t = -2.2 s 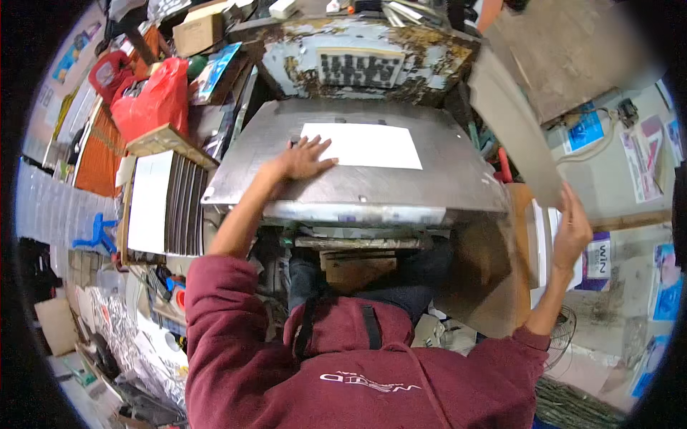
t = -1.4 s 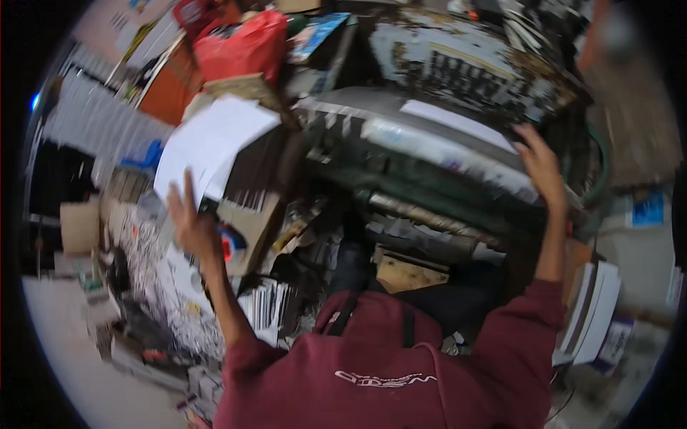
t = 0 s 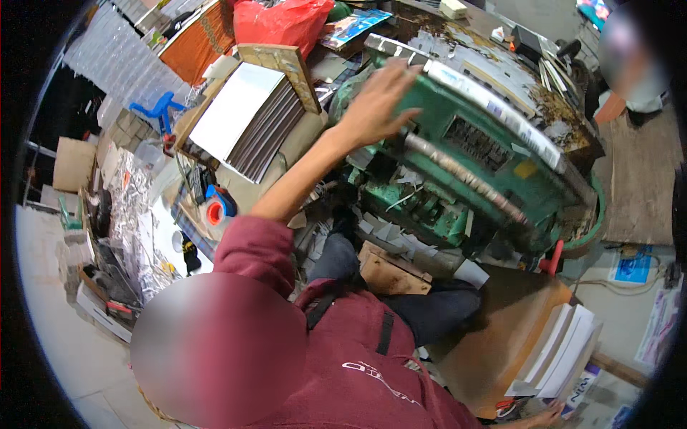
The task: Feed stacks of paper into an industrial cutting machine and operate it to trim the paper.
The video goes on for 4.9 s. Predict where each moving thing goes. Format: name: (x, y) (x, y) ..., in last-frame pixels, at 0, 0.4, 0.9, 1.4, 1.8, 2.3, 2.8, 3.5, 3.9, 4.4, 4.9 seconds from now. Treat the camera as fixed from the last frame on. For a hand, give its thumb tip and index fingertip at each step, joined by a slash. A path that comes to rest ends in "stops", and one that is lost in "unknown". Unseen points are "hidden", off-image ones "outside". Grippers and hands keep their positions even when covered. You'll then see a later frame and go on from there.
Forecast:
white paperboard sheet with grey back: hidden (466, 172) (323, 135) (226, 105) (229, 107) (239, 103) stops
white paperboard sheet with grey back: (580, 363) (596, 323) (599, 342) (583, 267) (510, 255) (448, 260) (542, 191) (485, 204) (528, 173) (476, 173) (463, 198)
white paperboard sheet with grey back: hidden hidden hidden hidden hidden hidden (437, 143) hidden hidden (549, 223) (538, 175)
left hand: (419, 109)/(419, 69) (444, 181)/(443, 151) (245, 159)/(266, 125) (223, 141)/(211, 125) (274, 130)/(247, 107) (405, 210)/(408, 224) (429, 129)/(444, 136) (439, 183)/(434, 171) (447, 133)/(439, 109) (396, 167)/(387, 131) (405, 170)/(397, 154)
right hand: (573, 397)/(576, 393) (598, 381)/(602, 377) (604, 363)/(609, 356) (583, 344)/(592, 336) (535, 309)/(536, 302) (523, 279)/(519, 275) (611, 278)/(609, 270) (564, 236)/(565, 234) (599, 237)/(614, 236) (535, 235)/(554, 217) (540, 242)/(548, 239)

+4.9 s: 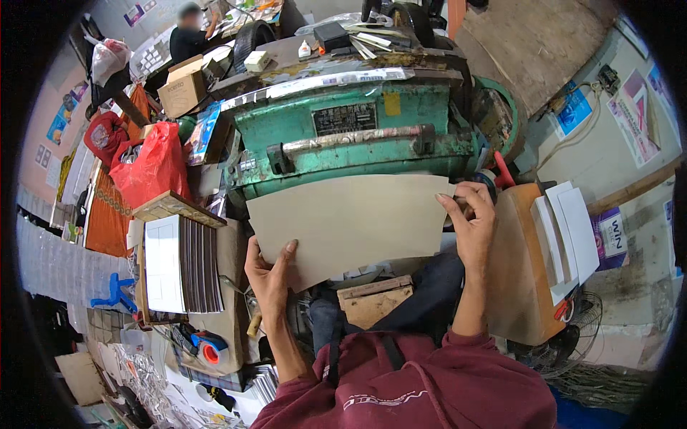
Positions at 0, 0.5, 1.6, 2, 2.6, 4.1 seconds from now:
white paperboard sheet with grey back: (349, 225) (346, 193) hidden hidden hidden (161, 275)
white paperboard sheet with grey back: (392, 154) (335, 131) (326, 260) (445, 241) (578, 231) (347, 157)
left hand: (292, 242)/(279, 234) (254, 206)/(254, 198) (223, 261)/(220, 250) (392, 222)/(389, 191) (374, 211)/(368, 181) (171, 334)/(147, 305)
right hand: (447, 196)/(452, 187) (494, 152)/(487, 140) (410, 248)/(389, 197) (505, 260)/(505, 248) (578, 276)/(581, 269) (403, 151)/(394, 146)

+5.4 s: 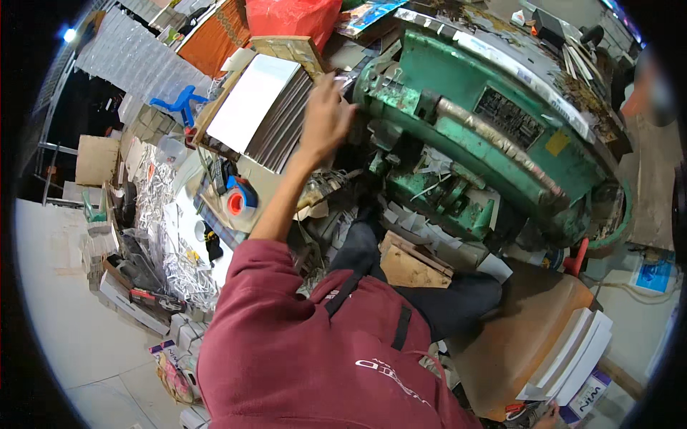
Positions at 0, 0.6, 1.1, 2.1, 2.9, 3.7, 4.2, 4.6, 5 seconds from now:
white paperboard sheet with grey back: hidden (483, 187) (352, 177) (252, 97) (233, 113) (233, 113) hidden hidden hidden
white paperboard sheet with grey back: (585, 359) (610, 295) (478, 163) hidden hidden (334, 123) (255, 95) stops
white paperboard sheet with grey back: hidden hidden hidden (581, 358) (609, 355) (496, 161) stops
left hand: (347, 106)/(337, 79) (445, 211)/(450, 166) (270, 206)/(288, 170) (260, 124)/(233, 119) (490, 105)/(491, 72) (240, 155)/(258, 110) (248, 134)/(245, 111) (262, 126)/(235, 114) (294, 108)/(267, 88)
right hand: (564, 402)/(566, 399) (602, 378)/(609, 366) (529, 203)/(526, 199) (552, 391)/(555, 391) (585, 413)/(589, 410) (531, 223)/(552, 209) (576, 355)/(584, 359) (553, 390)/(556, 393) (553, 398)/(555, 399)

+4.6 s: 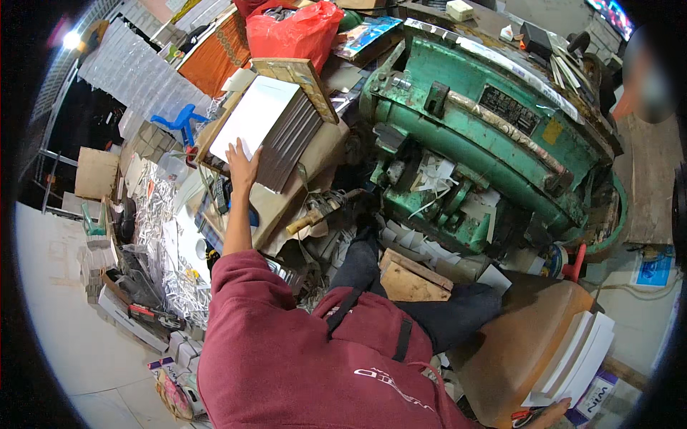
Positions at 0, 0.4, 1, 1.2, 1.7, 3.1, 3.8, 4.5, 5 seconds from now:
white paperboard sheet with grey back: (489, 173) (489, 173) (489, 173) (475, 191) (460, 214) (256, 119) stops
white paperboard sheet with grey back: (588, 359) (592, 358) (584, 360) (588, 364) (592, 373) (594, 381) (501, 230) (488, 152) hidden
left hand: (265, 147)/(239, 135) (296, 129)/(270, 110) (470, 143)/(477, 104) (444, 178)/(449, 146) (378, 214)/(417, 195) (264, 145)/(226, 142) (339, 268)/(339, 262) (355, 265)/(353, 257) (361, 262)/(359, 256)
right hand: (561, 394)/(564, 397) (562, 402)/(564, 403) (552, 409)/(559, 401) (557, 405)/(556, 402) (568, 410)/(566, 408) (578, 418)/(581, 415) (556, 275)/(551, 275) (570, 343)/(594, 344) (555, 397)/(555, 399)

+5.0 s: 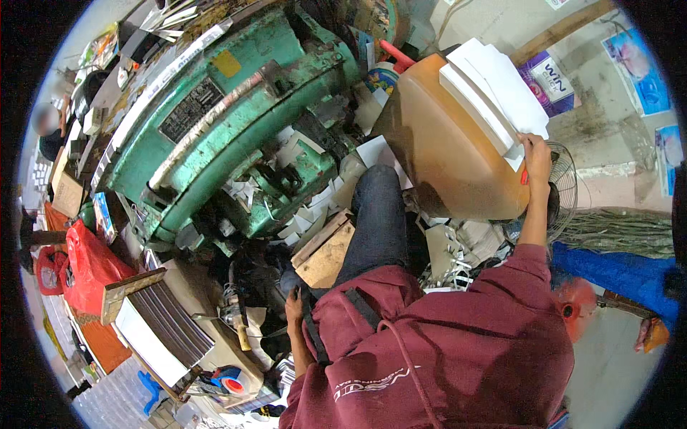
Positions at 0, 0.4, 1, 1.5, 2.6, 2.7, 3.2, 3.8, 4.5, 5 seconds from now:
white paperboard sheet with grey back: hidden hidden hidden (271, 233) (151, 349) (152, 344) (146, 339) (151, 346) (151, 346) hidden
white paperboard sheet with grey back: (510, 88) (505, 91) (535, 60) (255, 190) hidden hidden hidden (219, 147) (244, 226) (140, 351)
left hand: (301, 289)/(296, 286) (303, 286)/(297, 282) (239, 227)/(230, 204) (272, 273)/(241, 244) (178, 349)/(166, 354) (181, 342)/(169, 353) (156, 324)/(138, 328) (166, 216)/(141, 192) (223, 312)/(213, 280) (176, 370)/(156, 363)
right hand: (525, 136)/(527, 136) (520, 142)/(524, 128) (578, 106)/(577, 96) (364, 137)/(351, 133) (540, 124)/(541, 122) (546, 137)/(544, 133) (530, 150)/(533, 149) (538, 147)/(539, 139) (528, 151)/(527, 136) (530, 137)/(532, 132)

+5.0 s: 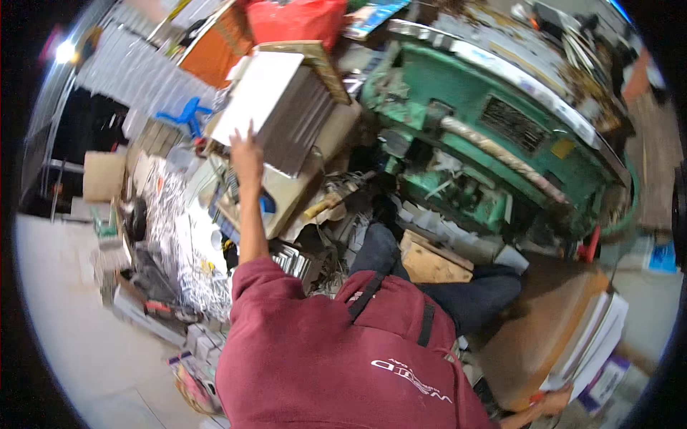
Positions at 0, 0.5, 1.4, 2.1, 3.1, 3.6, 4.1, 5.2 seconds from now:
white paperboard sheet with grey back: (258, 99) (262, 112) (263, 109) (263, 109) (263, 109) (263, 109) (263, 109) hidden
white paperboard sheet with grey back: (601, 345) (600, 343) (618, 74) (488, 162) hidden hidden (497, 147) (249, 114)
white paperboard sheet with grey back: hidden hidden (613, 173) (290, 79) (611, 355) (603, 348) (616, 221) hidden
left hand: (249, 145)/(250, 120) (259, 153)/(252, 131) (547, 178)/(553, 164) (280, 140)/(278, 127) (478, 214)/(484, 190) (477, 196)/(484, 173) (476, 149)/(467, 121) (261, 148)/(256, 128)
right hand: (569, 382)/(571, 382) (578, 390)/(579, 393) (631, 290)/(629, 280) (529, 213)/(525, 196) (579, 382)/(588, 380) (584, 385)/(589, 381) (621, 314)/(627, 300) (608, 257)/(617, 246)

